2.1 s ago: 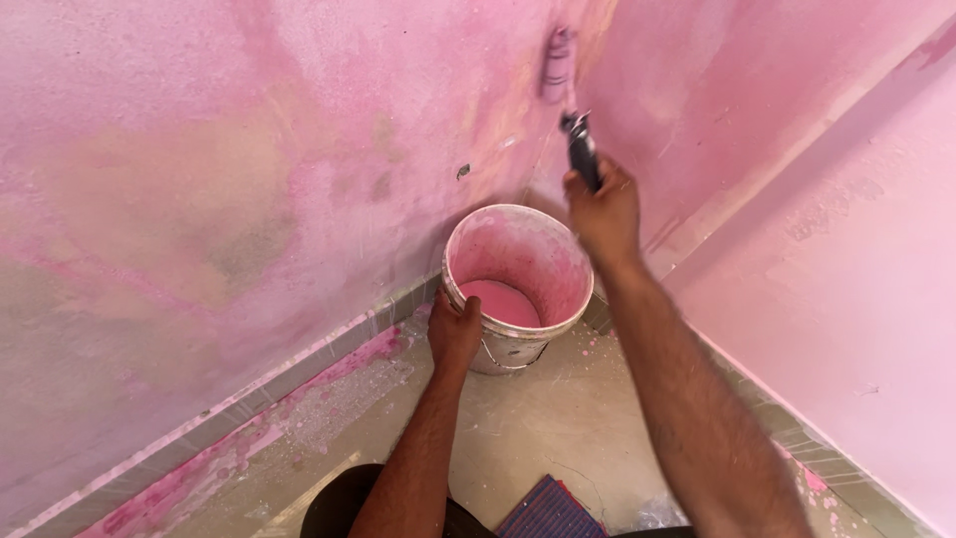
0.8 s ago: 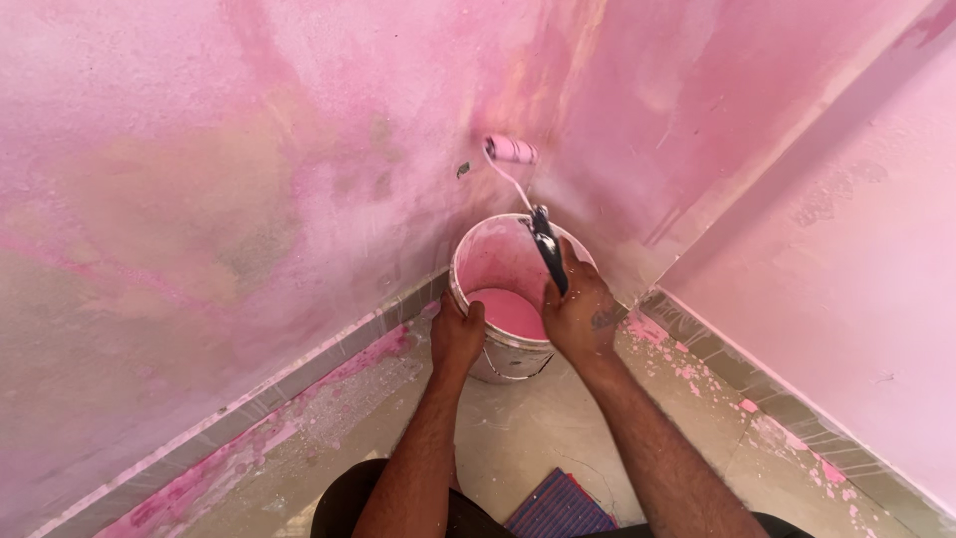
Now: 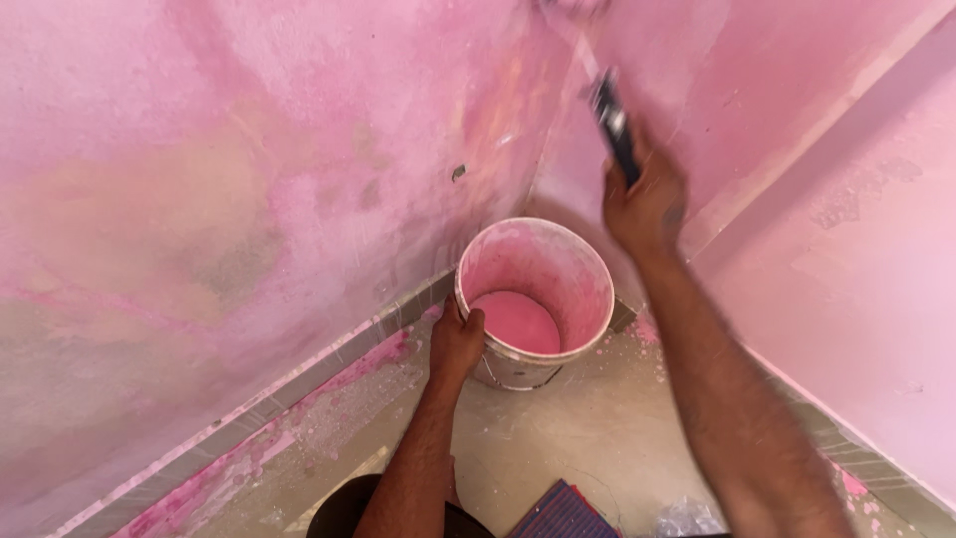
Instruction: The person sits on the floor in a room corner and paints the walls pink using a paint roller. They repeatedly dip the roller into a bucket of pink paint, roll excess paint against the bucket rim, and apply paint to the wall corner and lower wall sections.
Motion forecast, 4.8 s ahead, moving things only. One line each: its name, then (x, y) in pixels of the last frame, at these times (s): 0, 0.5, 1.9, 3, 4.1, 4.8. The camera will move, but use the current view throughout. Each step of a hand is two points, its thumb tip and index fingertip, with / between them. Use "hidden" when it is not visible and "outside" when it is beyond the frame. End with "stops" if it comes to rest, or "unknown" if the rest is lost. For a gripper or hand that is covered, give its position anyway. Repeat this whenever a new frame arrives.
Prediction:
small paint roller with black handle: (600, 82) outside (602, 307) (592, 304) (580, 202) (644, 140)
white bucket of pink paint: (533, 300) (549, 315) (564, 348) (573, 359) (570, 343) (565, 334)
left hand: (476, 310)/(466, 290) (488, 314)/(480, 296) (504, 340)/(503, 326) (546, 351)/(531, 328) (566, 260)/(540, 247) (622, 192)/(602, 172)
right hand: (612, 160)/(638, 113) (687, 2)/outside (618, 380)/(640, 344) (611, 371)/(627, 331) (571, 352)/(593, 309) (561, 368)/(573, 336)

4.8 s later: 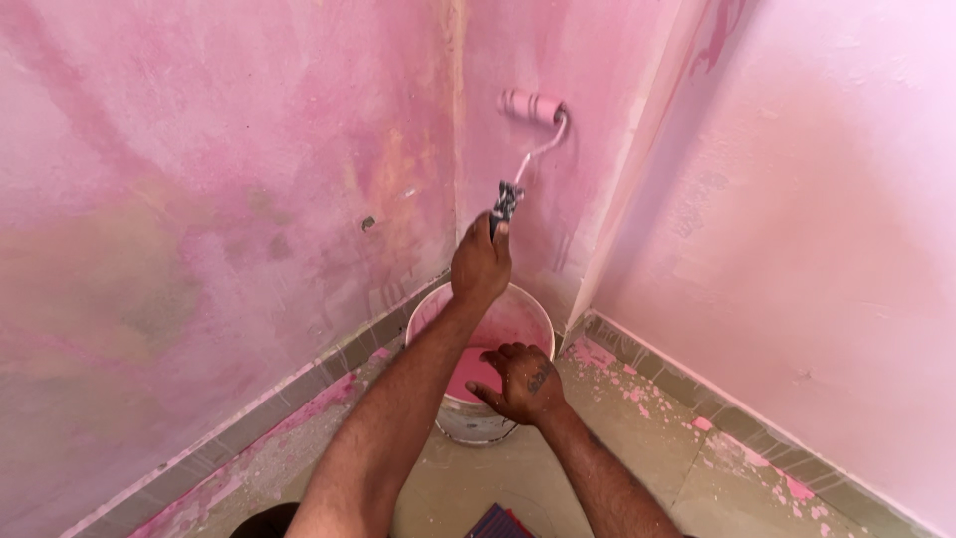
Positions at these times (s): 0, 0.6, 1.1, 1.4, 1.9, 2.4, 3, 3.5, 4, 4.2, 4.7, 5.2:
small paint roller with black handle: (515, 182) (518, 133) (521, 84) (508, 211) (519, 121) (521, 123) (523, 125) (474, 97) (472, 132) (458, 185) (443, 245) (446, 233)
left hand: (504, 226)/(489, 212) outside (511, 140)/(490, 134) (499, 250)/(481, 249) (510, 170)/(490, 163) outside (513, 176)/(489, 171) (476, 140)/(467, 142) (471, 166)/(460, 179) (456, 212)/(440, 224) (437, 266)/(445, 285) (458, 226)/(457, 232)

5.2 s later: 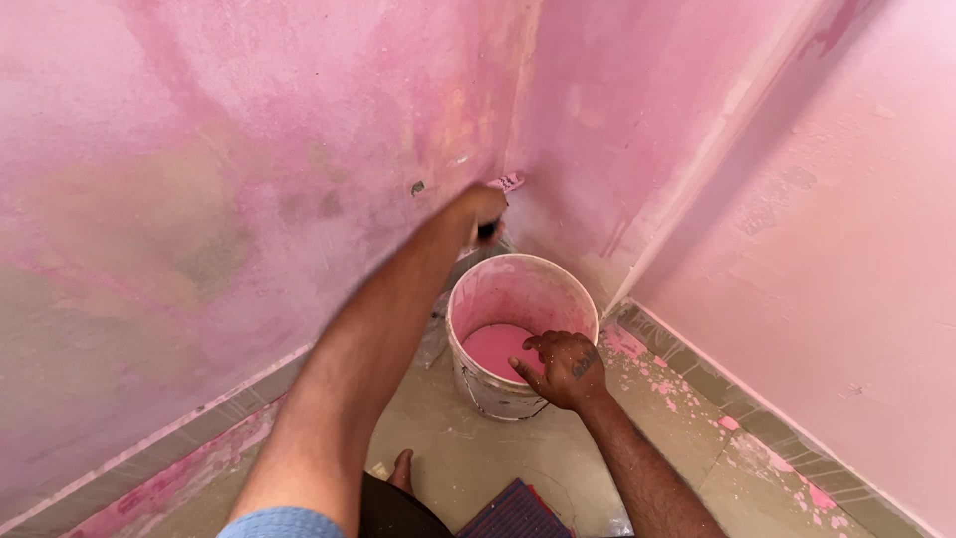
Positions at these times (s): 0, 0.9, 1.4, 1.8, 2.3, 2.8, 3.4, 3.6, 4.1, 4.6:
small paint roller with black handle: (497, 206) (522, 138) (479, 265) (515, 285) (495, 276) stops
left hand: (510, 200)/(509, 206) (514, 176)/(501, 192) (465, 311)/(459, 290) (494, 336)/(493, 311) (484, 324)/(482, 316) (485, 324)/(483, 315) (484, 322)/(481, 322) stops

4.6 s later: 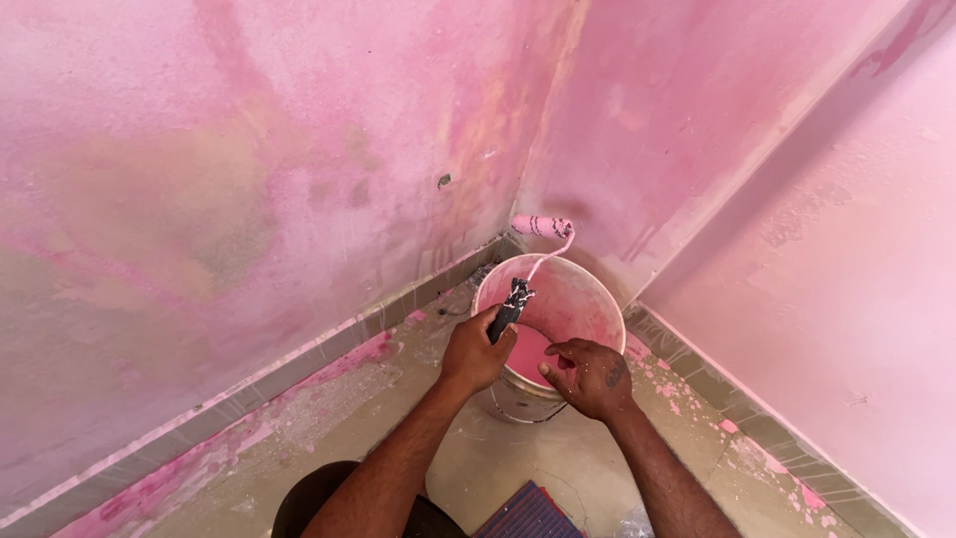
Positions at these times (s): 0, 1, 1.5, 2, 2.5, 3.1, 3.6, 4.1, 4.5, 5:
small paint roller with black handle: (527, 279) (570, 286) (666, 260) (704, 290) (567, 206) (675, 262) (767, 229) (628, 152) (722, 204) (857, 255)
left hand: (515, 327)/(509, 325) (522, 349)/(515, 299) (540, 382)/(524, 357) (524, 395)/(502, 373) (519, 393)/(500, 372) (520, 393)/(499, 369) stops
right hand: (540, 367)/(550, 354) (546, 323)/(541, 338) (680, 294)/(691, 316) (718, 324)/(735, 348) (576, 228)/(595, 241) (693, 288)/(710, 305) (793, 266)/(812, 307) (644, 183)/(664, 208) (746, 237)/(764, 267) (885, 302)/(898, 342)

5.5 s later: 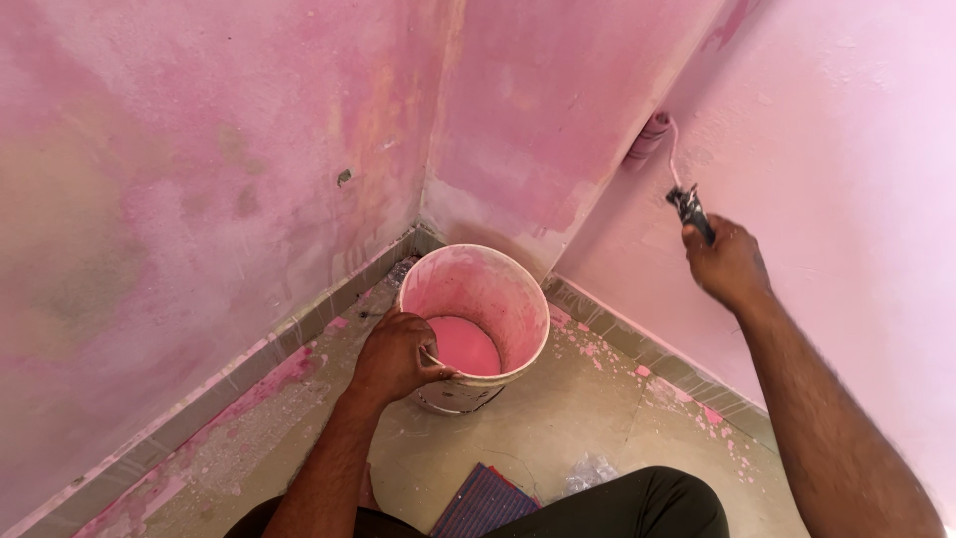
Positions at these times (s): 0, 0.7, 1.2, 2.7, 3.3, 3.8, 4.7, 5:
small paint roller with black handle: (678, 187) (696, 204) (624, 274) (595, 285) (606, 288) (597, 305) (570, 313) (567, 315)
right hand: (686, 226)/(693, 242) (710, 252)/(714, 275) (630, 318)/(638, 310) (596, 320)/(597, 326) (614, 328)/(616, 322) (606, 332)/(586, 335) (585, 321)/(560, 332) (582, 329)/(557, 344)

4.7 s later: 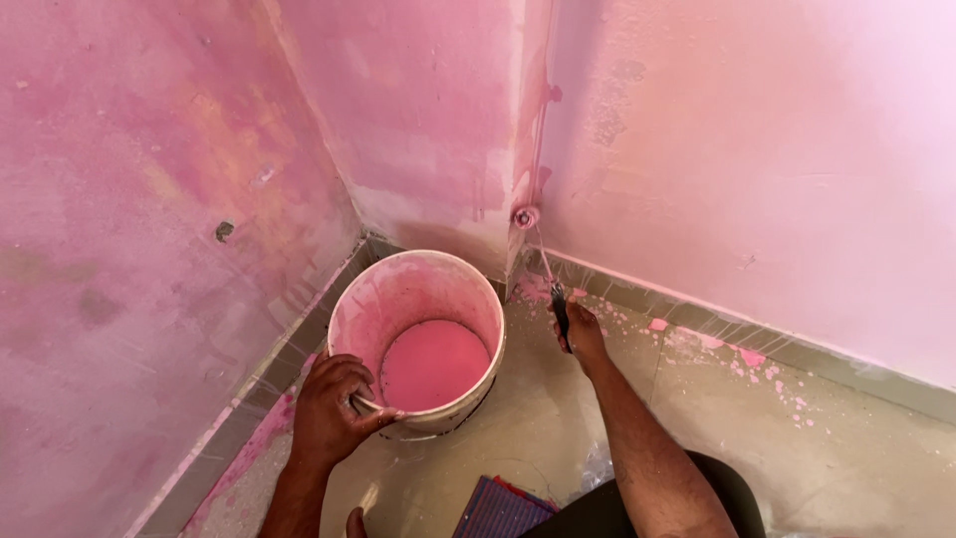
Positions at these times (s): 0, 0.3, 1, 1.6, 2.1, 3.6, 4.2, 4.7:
small paint roller with black handle: (553, 281) (551, 283) (526, 308) (521, 308) (531, 291) (544, 244) (547, 238) (531, 262)
right hand: (570, 287)/(548, 304) (570, 295)/(548, 317) (539, 318)/(527, 336) (534, 321)/(521, 338) (538, 315)/(521, 332) (540, 283)/(531, 303) (541, 275)/(532, 294) (542, 285)/(532, 295)

